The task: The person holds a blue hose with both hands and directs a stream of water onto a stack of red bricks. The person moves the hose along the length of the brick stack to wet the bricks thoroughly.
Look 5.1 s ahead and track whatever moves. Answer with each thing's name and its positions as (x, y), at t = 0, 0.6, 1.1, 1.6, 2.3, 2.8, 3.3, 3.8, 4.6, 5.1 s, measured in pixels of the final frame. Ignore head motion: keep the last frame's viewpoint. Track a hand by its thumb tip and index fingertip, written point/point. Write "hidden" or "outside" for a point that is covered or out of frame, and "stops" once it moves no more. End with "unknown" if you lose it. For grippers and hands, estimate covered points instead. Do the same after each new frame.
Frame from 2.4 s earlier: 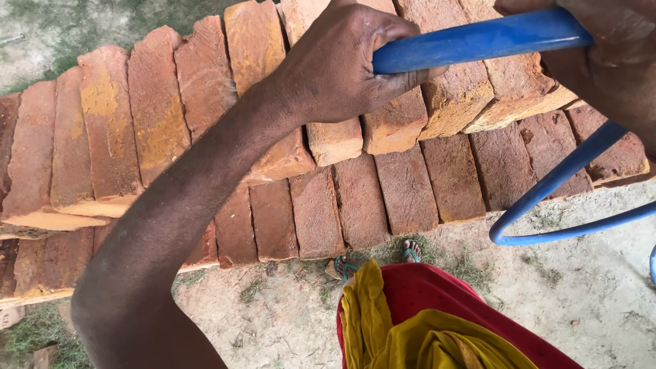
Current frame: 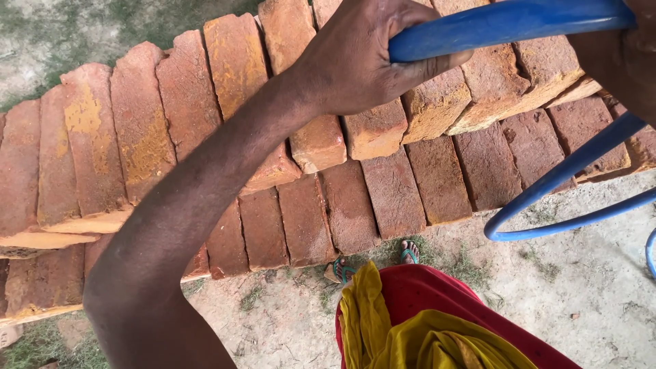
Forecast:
blue hose: (510, 22) (495, 24) (454, 25) (412, 38) (367, 69) (377, 77) (344, 77) (328, 90) (344, 99) (346, 114)
left hand: (450, 71)/(446, 31) (443, 72)/(425, 44) (417, 65)/(400, 42) (383, 69)/(374, 53) (346, 99)/(334, 82) (351, 104)/(339, 96) (302, 89)/(301, 81) (298, 87)/(284, 77) (297, 89)/(284, 88) (299, 102)/(286, 98)

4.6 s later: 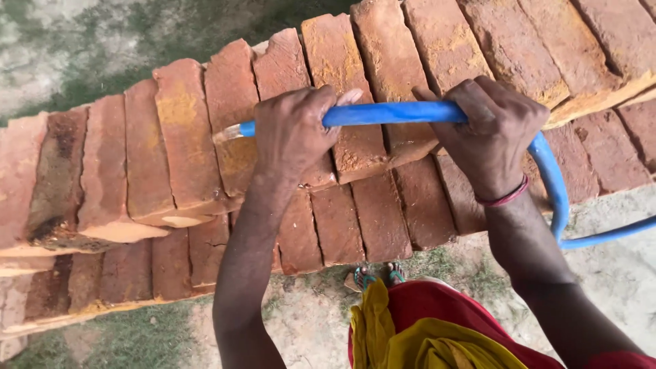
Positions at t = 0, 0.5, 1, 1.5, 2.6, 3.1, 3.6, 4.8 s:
blue hose: (394, 113) (393, 126) (408, 138) (390, 127) (339, 97) (346, 82) (325, 84) (325, 96)
left hand: (347, 103)/(334, 101) (348, 114)/(335, 110) (364, 125)/(348, 119) (344, 115)/(334, 108) (304, 105)/(295, 88) (288, 90)/(271, 82) (273, 89)/(260, 78) (271, 101)/(258, 88)
right hand: (424, 98)/(455, 117) (421, 114)/(449, 124) (443, 126)/(464, 143) (396, 108)/(438, 113) (353, 111)/(394, 85) (383, 98)/(415, 82) (363, 95)/(393, 73) (354, 108)/(386, 86)

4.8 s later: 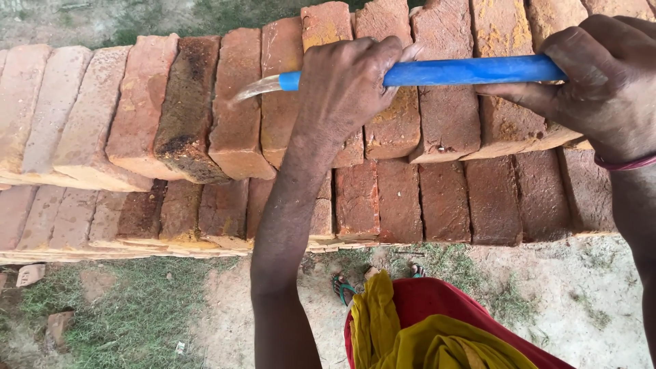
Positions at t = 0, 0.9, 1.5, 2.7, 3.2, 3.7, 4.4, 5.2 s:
blue hose: (473, 71) (435, 73) (402, 80) (427, 143) (405, 197) (402, 194) (419, 188) (433, 190)
left hand: (403, 69)/(394, 53) (377, 58)/(359, 54) (347, 68)/(340, 66) (377, 123)/(361, 122) (365, 177)/(342, 177) (363, 175)/(338, 178) (380, 177)/(354, 177) (390, 176)/(367, 179)
right hand: (501, 89)/(557, 69) (486, 101)/(540, 89) (425, 97)/(490, 78) (455, 164)/(512, 140) (427, 205)/(477, 182) (431, 209)/(480, 185) (448, 200)/(497, 175) (459, 201)/(508, 179)

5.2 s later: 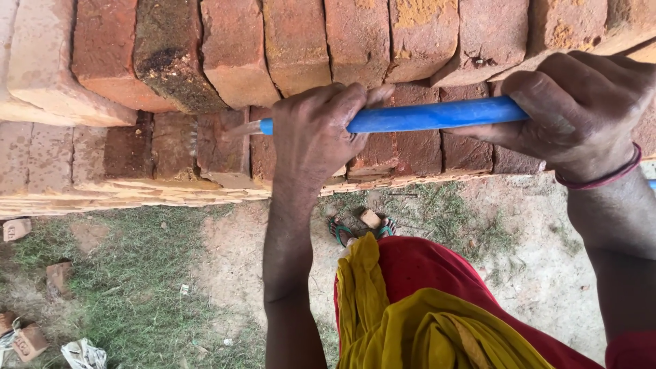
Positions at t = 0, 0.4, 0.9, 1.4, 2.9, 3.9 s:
blue hose: (436, 116) (453, 114) (476, 115) (479, 115) (461, 137) (421, 134)
left hand: (386, 102)/(359, 108) (401, 100)/(372, 107) (410, 115)/(397, 91) (417, 110)/(400, 98) (401, 132)/(395, 114) (387, 113)/(352, 134)
right hand: (465, 126)/(524, 95) (480, 125)/(530, 89) (499, 129)/(561, 99) (502, 128)/(556, 102) (481, 156)/(546, 120) (442, 147)/(498, 108)

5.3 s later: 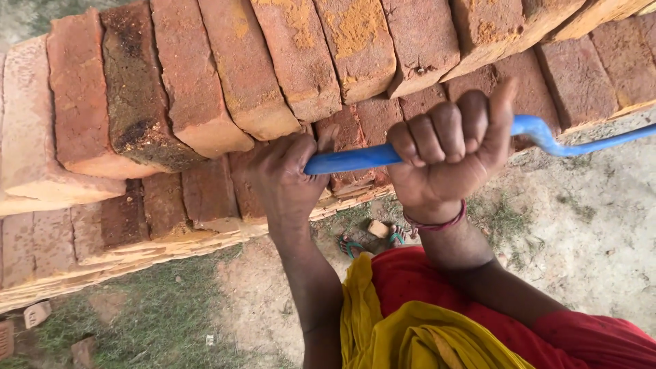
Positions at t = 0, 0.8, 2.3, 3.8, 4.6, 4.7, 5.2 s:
blue hose: (355, 160) (350, 157) (368, 169) (367, 176) (369, 180) (372, 181) (383, 173)
left hand: (332, 135)/(310, 159) (274, 147)/(313, 129) (249, 160)/(283, 192) (248, 156)/(282, 190) (251, 159)/(283, 194) (255, 159)/(287, 193) (266, 157)/(298, 189)
right hand: (514, 92)/(475, 148) (502, 106)/(465, 152) (493, 105)/(464, 155) (510, 117)/(475, 168) (516, 124)/(478, 175) (521, 126)/(485, 176) (530, 114)/(494, 166)

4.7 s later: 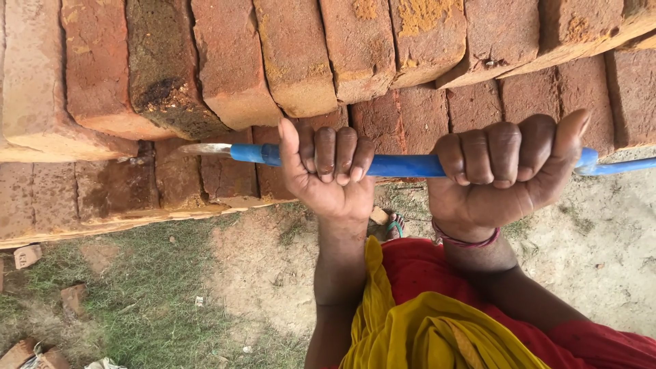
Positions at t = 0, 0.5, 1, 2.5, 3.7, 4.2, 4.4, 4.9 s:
blue hose: (405, 165) (417, 158) (415, 160) (412, 158) (414, 158) stops
left hand: (277, 126)/(308, 167) (290, 125)/(322, 165) (287, 134)/(325, 171) (307, 122)/(338, 161) (312, 122)/(342, 161) (311, 126)/(343, 165) stops
right hand: (585, 123)/(531, 174) (595, 111)/(542, 164) (569, 118)/(521, 162) (544, 113)/(499, 162) (541, 109)/(496, 161) (540, 109)/(499, 159) (539, 110)/(500, 159) (545, 114)/(502, 165)

